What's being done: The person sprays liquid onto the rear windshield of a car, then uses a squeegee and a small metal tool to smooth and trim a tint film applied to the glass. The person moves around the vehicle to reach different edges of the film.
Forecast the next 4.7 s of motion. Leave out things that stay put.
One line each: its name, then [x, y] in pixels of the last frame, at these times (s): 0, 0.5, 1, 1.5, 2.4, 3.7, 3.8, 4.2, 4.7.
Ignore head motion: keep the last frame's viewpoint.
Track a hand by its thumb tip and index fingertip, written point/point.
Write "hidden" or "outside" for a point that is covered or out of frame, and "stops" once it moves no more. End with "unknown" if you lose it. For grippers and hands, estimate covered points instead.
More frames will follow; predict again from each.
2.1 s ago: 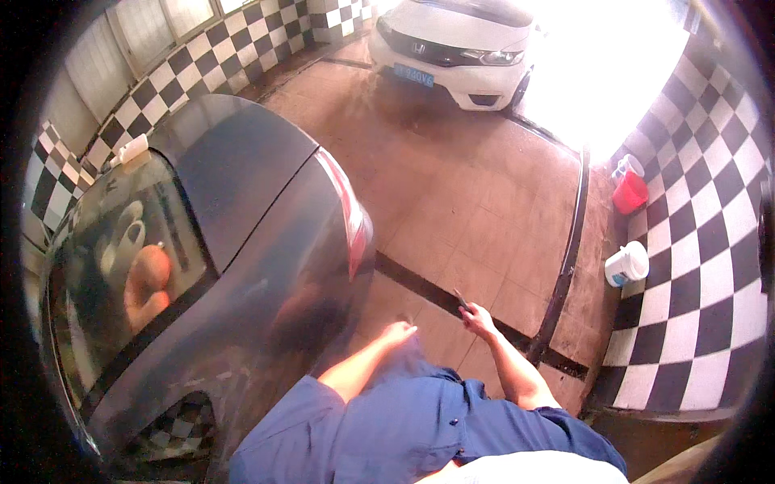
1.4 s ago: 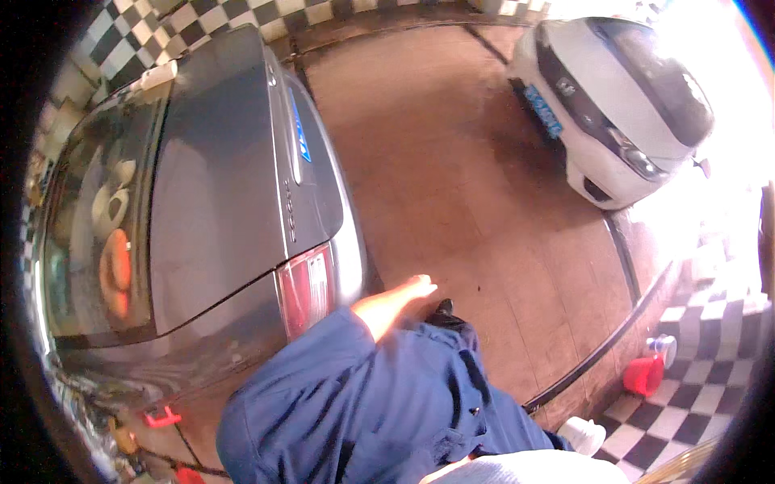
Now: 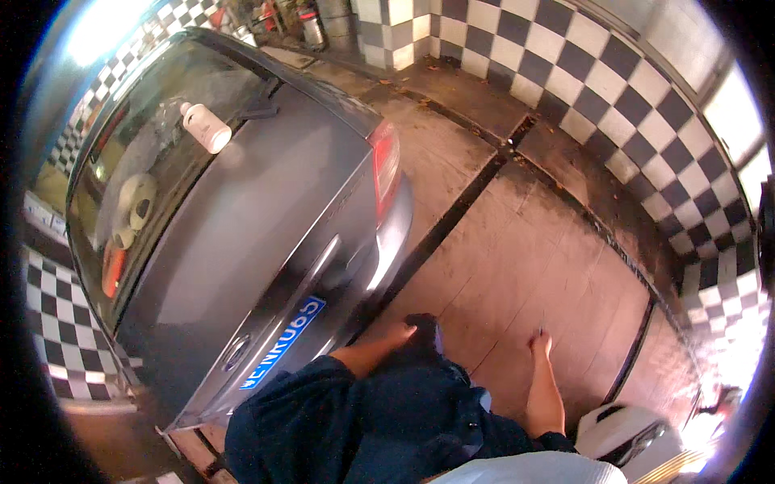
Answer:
slim metal utility knife: [540, 333] [542, 228] [458, 100] [393, 31] [326, 27] [226, 31] [221, 32] [184, 29] [171, 38]
left hand: [420, 330]/[410, 333] [464, 186]/[457, 190] [408, 140]/[406, 148] [372, 135]/[372, 141] [303, 72]/[306, 75] [212, 36]/[209, 38] [207, 34]/[204, 36] [185, 28]/[183, 31] [172, 29]/[171, 33]
right hand: [539, 329]/[536, 333] [529, 230]/[530, 235] [510, 135]/[512, 138] [397, 33]/[398, 34] [327, 28]/[330, 29] [230, 30]/[229, 31] [224, 31]/[222, 32] [188, 28]/[185, 29] [175, 35]/[172, 38]

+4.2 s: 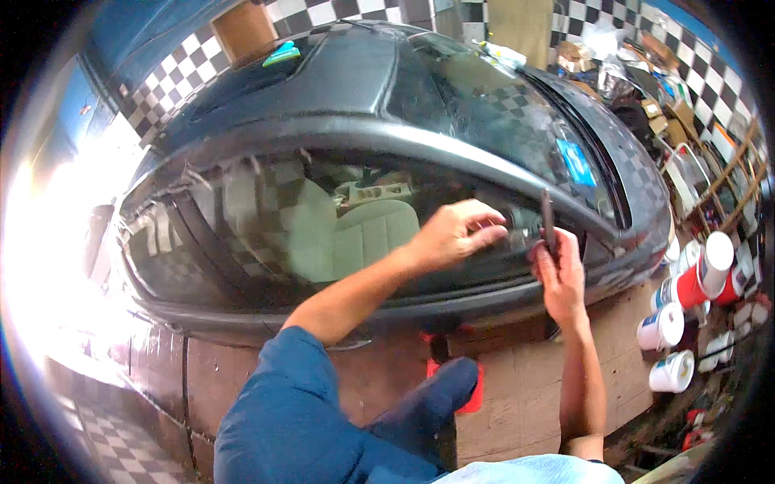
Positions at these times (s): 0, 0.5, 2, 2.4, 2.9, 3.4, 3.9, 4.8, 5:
slim metal utility knife: [549, 223] [460, 151] [455, 83] [337, 56] [351, 67] [364, 78] [359, 79] [363, 74] [366, 74]
teal squeegee with green blade: [282, 53] [282, 53] [282, 53] [282, 53] [289, 65] [391, 15] [359, 45] [362, 30] [361, 22]
left hand: [498, 231]/[498, 222] [452, 138]/[447, 143] [420, 63]/[416, 73] [346, 48]/[360, 54] [362, 74]/[376, 74] [365, 70]/[381, 76] stops
right hand: [540, 253]/[544, 234] [462, 170]/[463, 158] [452, 97]/[451, 93] [379, 44]/[379, 42] [280, 66]/[294, 63] [390, 18]/[398, 14] [361, 52]/[365, 43] [360, 35]/[368, 31] [356, 30]/[363, 26]

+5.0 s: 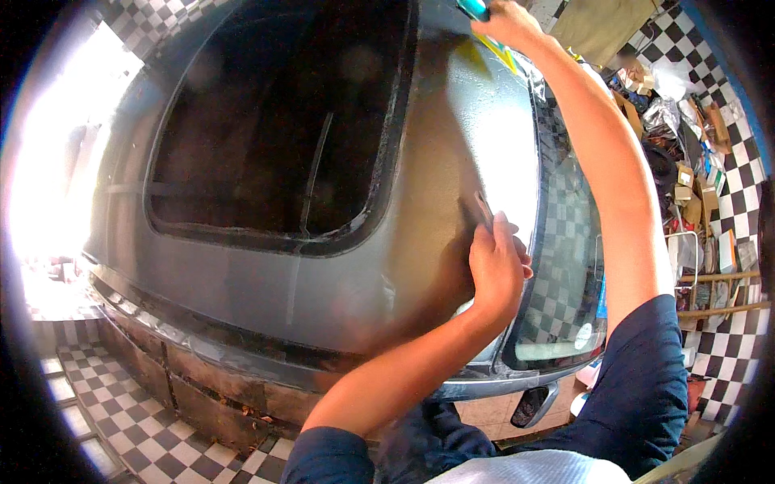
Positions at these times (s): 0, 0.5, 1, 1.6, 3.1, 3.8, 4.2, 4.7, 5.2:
slim metal utility knife: [486, 212] [483, 211] [491, 211] [557, 164] [589, 210] [589, 209] [594, 210] [458, 52] [452, 45]
teal squeegee with green blade: [487, 24] [471, 27] [315, 72] stops
left hand: [494, 212]/[506, 233] [499, 215]/[513, 236] [491, 208]/[513, 222] [515, 207]/[505, 191] [460, 45]/[445, 35] [386, 130]/[369, 91] [401, 136]/[387, 96] [404, 141]/[391, 101] unknown
right hand: [465, 24]/[476, 18] [467, 28]/[477, 19] [335, 71]/[329, 53] [552, 191]/[555, 190] [587, 225]/[587, 227] [588, 221]/[588, 220] [594, 224]/[595, 222] [477, 67]/[479, 60] [465, 57]/[473, 55]

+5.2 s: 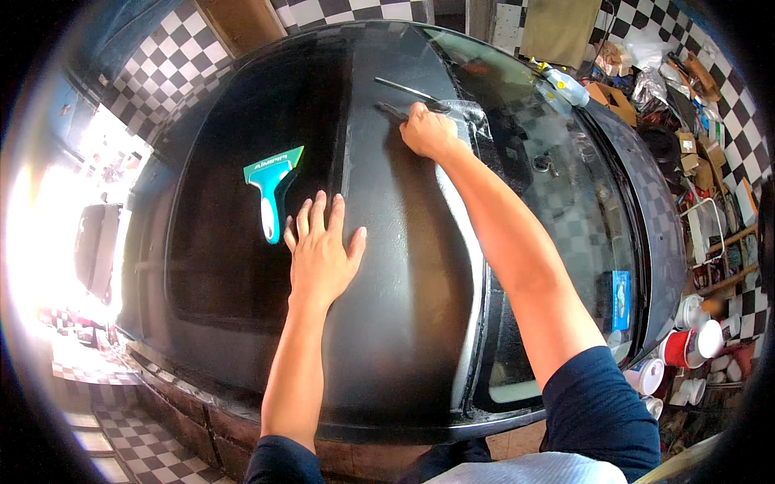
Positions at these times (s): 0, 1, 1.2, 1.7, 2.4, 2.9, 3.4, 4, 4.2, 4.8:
slim metal utility knife: [395, 113] [464, 139] [466, 139] [497, 98] [464, 79] [463, 75] [426, 101] [444, 75] [462, 85] [459, 115]
right hand: [408, 122]/[419, 114] [473, 161]/[477, 153] [475, 156]/[479, 149] [487, 114]/[494, 117] [460, 98]/[470, 93] [461, 93]/[470, 89] [440, 112]/[447, 106] [434, 97]/[446, 92] [461, 103]/[468, 103] [469, 126]/[476, 130]

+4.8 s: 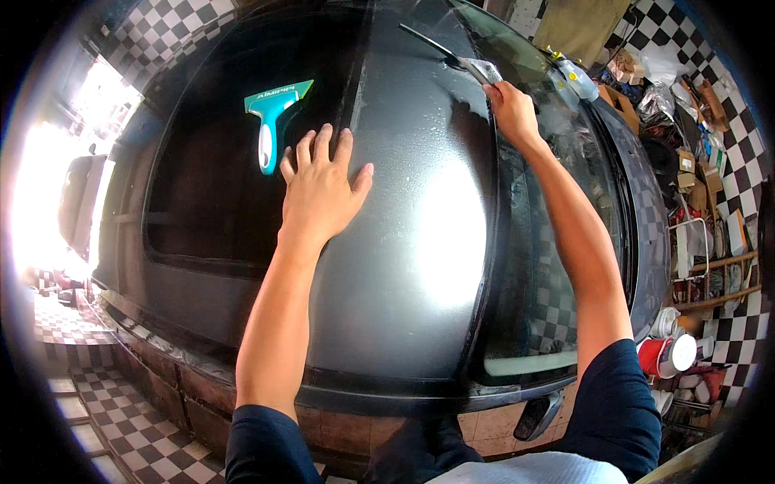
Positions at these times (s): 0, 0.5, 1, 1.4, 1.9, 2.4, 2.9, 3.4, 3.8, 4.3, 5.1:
slim metal utility knife: [480, 76] [465, 75] [455, 79] [452, 79] [448, 76] [449, 75] [451, 76] [454, 79] [459, 80] [461, 81] [469, 82]
right hand: [488, 89]/[494, 94] [477, 88]/[481, 92] [470, 96]/[471, 99] [466, 97]/[466, 101] [457, 95]/[457, 99] [452, 95]/[452, 101] [458, 97]/[460, 104] [465, 98]/[468, 105] [470, 99]/[475, 103] [483, 100]/[484, 102] [492, 97]/[490, 94]

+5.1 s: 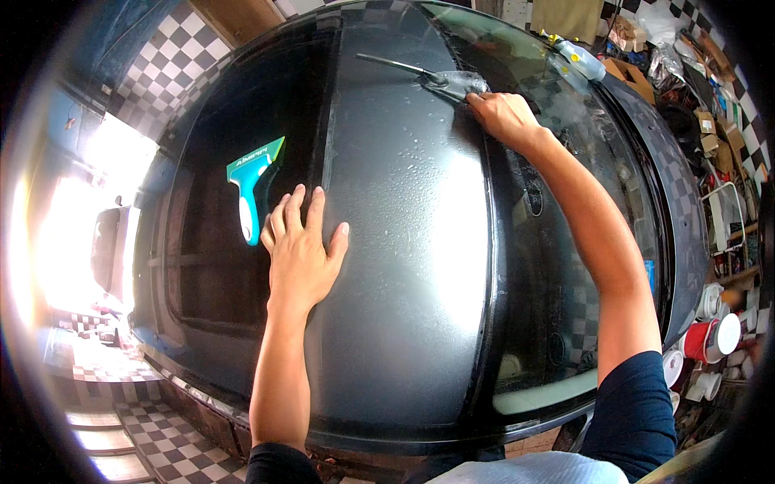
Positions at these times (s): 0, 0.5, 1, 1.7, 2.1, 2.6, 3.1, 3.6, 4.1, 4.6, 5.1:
slim metal utility knife: [452, 96] [455, 95] [459, 92] [461, 90] [462, 87] [457, 87] [457, 88] [460, 86] [463, 82] [467, 75] [465, 73]
right hand: [480, 107]/[478, 104] [481, 108]/[481, 98] [485, 102]/[485, 99] [485, 98]/[481, 92] [485, 98]/[481, 89] [486, 94]/[482, 84] [481, 97]/[479, 89] [485, 95]/[481, 86] [491, 83]/[483, 74] [497, 72]/[478, 61] [497, 64]/[473, 53]

